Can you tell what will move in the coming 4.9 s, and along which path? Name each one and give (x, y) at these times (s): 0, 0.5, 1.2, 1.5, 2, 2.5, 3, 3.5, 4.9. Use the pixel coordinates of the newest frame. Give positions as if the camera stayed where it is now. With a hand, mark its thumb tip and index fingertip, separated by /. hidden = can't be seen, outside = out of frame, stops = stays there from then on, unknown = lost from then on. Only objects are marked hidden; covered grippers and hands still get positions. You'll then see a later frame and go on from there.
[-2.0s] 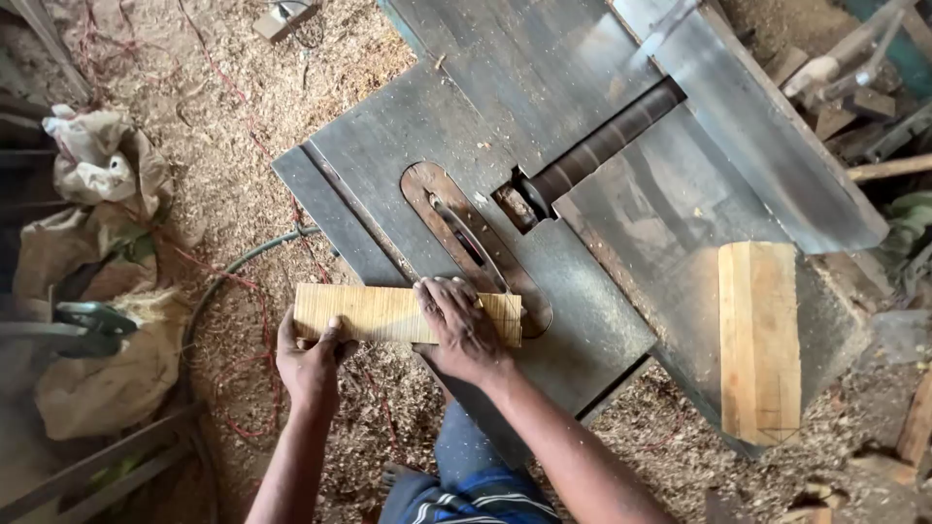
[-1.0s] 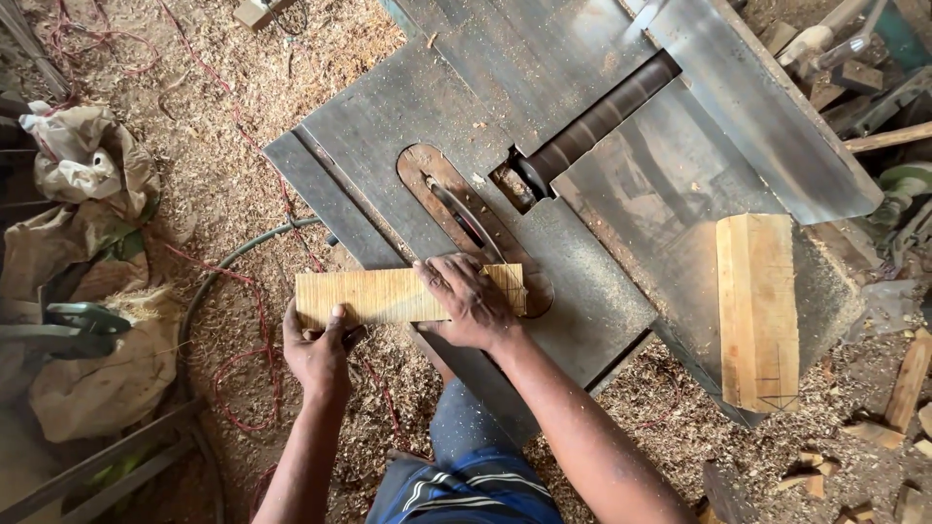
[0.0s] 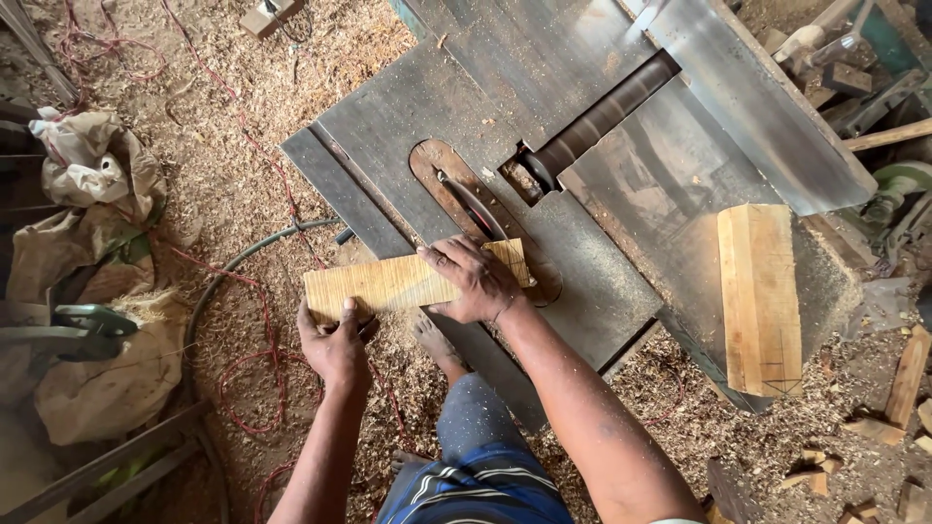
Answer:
pale yellow wooden block: (414, 279) (412, 275) (414, 275) (438, 322) (450, 341) (447, 320) (411, 287) (390, 238) (461, 334)
left hand: (347, 305)/(311, 294) (346, 300)/(308, 290) (349, 302)/(310, 289) (378, 332)/(342, 299) (375, 348)/(345, 314) (369, 331)/(339, 306) (336, 308)/(300, 296) (319, 265)/(287, 253) (416, 392)/(406, 368)
right hand: (434, 308)/(423, 248) (433, 300)/(420, 245) (435, 298)/(424, 244) (505, 345)/(508, 294) (558, 360)/(569, 341) (787, 455)/(893, 480) (397, 345)/(413, 259) (381, 280)/(388, 204) (445, 295)/(459, 294)

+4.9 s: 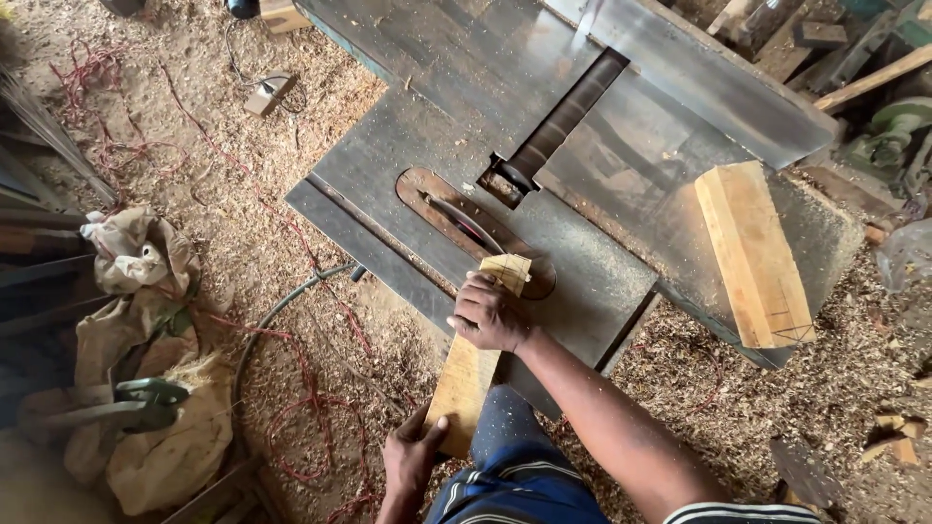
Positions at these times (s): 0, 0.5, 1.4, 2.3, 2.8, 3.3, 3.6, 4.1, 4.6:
pale yellow wooden block: (475, 357) (477, 352) (468, 350) (463, 344) (479, 378) (480, 370) (474, 349) (472, 333) (467, 316)
small pale wood offcut: hidden hidden hidden hidden (555, 297) (559, 304) (540, 339) (494, 315) (481, 308)
left hand: (442, 420)/(432, 400) (448, 417)/(434, 401) (448, 413)/(428, 399) (441, 410)/(425, 393) (426, 431)/(416, 410) (440, 433)/(423, 420) (444, 417)/(431, 402) (451, 399)/(441, 386) (456, 393)/(446, 381)
right hand: (451, 321)/(464, 318) (451, 314)/(464, 314) (444, 308)/(455, 306) (440, 301)/(453, 304) (555, 300)/(565, 304) (548, 294)/(555, 286) (529, 320)/(534, 315) (483, 315)/(499, 316) (485, 305)/(498, 313)

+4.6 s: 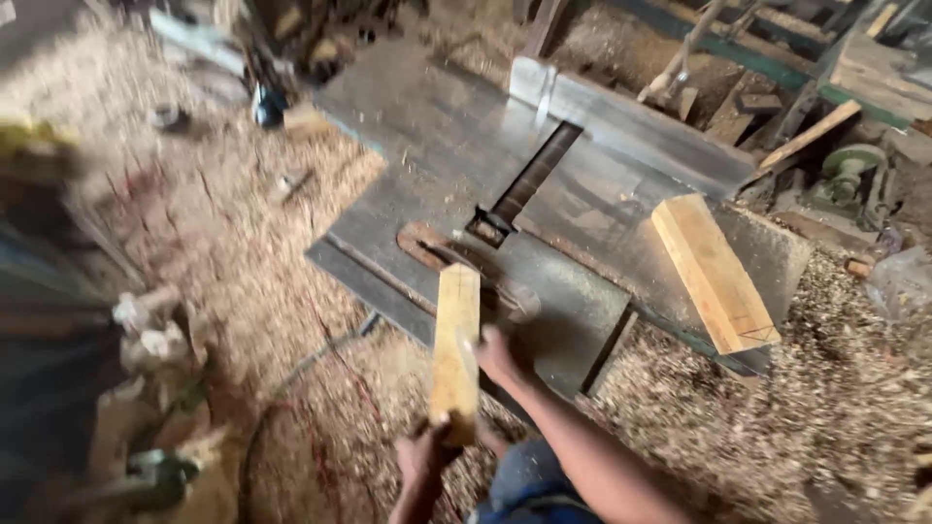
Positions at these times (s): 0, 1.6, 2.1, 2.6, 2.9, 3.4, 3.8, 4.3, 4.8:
orange-brown wooden block: (698, 277) (698, 277) (710, 275) (580, 368) (477, 387) (449, 339) (449, 336) (444, 333) (442, 331)
small pale wood offcut: (469, 346) outside hidden hidden hidden hidden hidden hidden hidden
right hand: (472, 343)/(484, 350) outside (703, 299)/(758, 268) (578, 408)/(571, 357) (496, 405)/(486, 363) (438, 378)/(438, 319) (447, 378)/(441, 315) (448, 368)/(438, 309) (446, 367)/(437, 310)

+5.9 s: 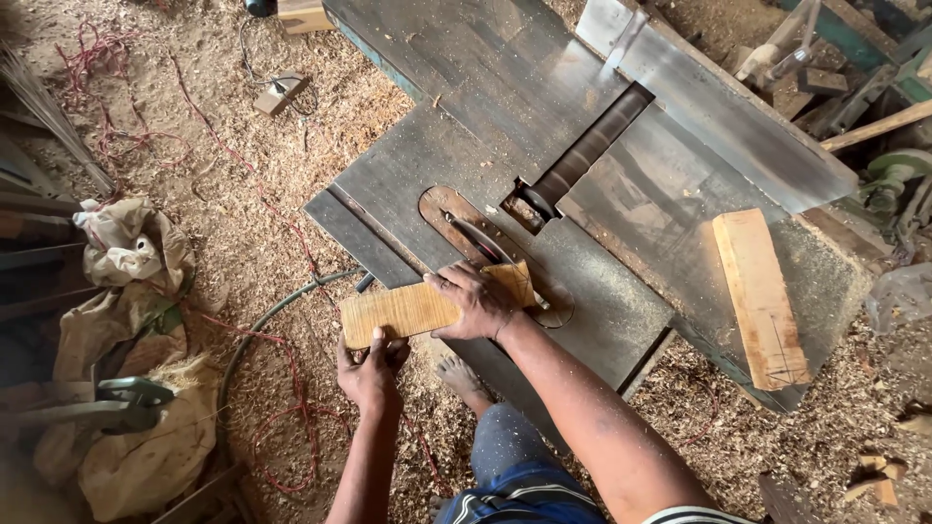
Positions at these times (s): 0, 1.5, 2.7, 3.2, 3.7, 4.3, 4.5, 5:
orange-brown wooden block: (435, 304) (429, 302) (486, 377) (465, 354) (459, 337) (437, 302) (430, 290) (430, 290)
left hand: (377, 333)/(347, 326) (371, 334)/(344, 325) (420, 382)/(396, 358) (414, 383)/(405, 362) (388, 396)/(371, 372) (381, 336)/(346, 325) (370, 319)/(341, 312) (352, 329)/(342, 327)
right hand: (435, 336)/(430, 275) (428, 335)/(422, 273) (590, 395)/(602, 381) (784, 448)/(816, 443) (542, 382)/(574, 337) (426, 342)/(434, 269) (422, 331)/(428, 258) (430, 331)/(426, 258)

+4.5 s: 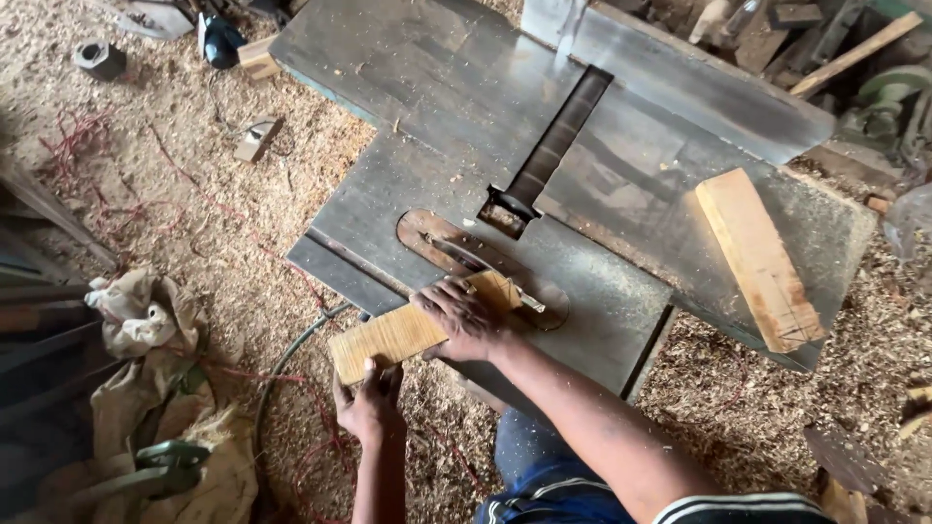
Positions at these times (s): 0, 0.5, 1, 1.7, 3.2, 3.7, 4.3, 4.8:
orange-brown wooden block: (424, 325) (424, 324) (505, 389) (503, 380) (491, 373) (489, 370) (539, 422) (524, 416)
left hand: (368, 365)/(340, 361) (353, 377)/(346, 375) (477, 453)/(468, 439) (474, 442)/(463, 431) (466, 432)/(448, 426) (465, 430)/(447, 421) (494, 471)/(479, 453) (486, 478)/(473, 458)
right hand: (422, 367)/(416, 293) (431, 365)/(414, 294) (479, 384)/(483, 366) (473, 361)/(489, 358) (461, 346)/(473, 340) (458, 343)/(471, 338) (547, 384)/(541, 374) (580, 349)/(593, 320)

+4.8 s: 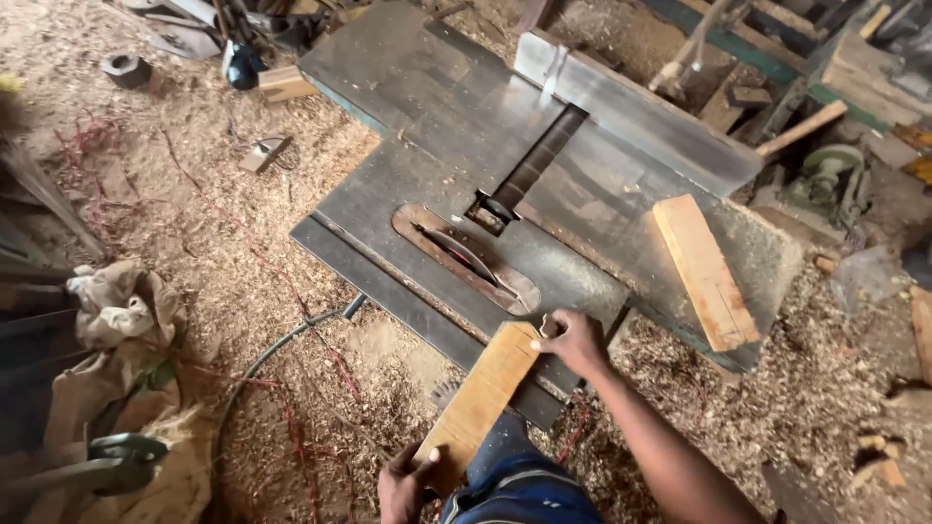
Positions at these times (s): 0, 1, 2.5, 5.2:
orange-brown wooden block: (481, 403) (474, 366) (465, 356) hidden
light tan wooden block: (705, 272) (705, 272) (705, 272) (590, 417)
left hand: (437, 454)/(427, 440) (443, 419)/(433, 415) (448, 410)/(436, 409) unknown
right hand: (537, 342)/(551, 318) (483, 363)/(479, 343) (438, 337)/(450, 334) (611, 469)/(604, 408)

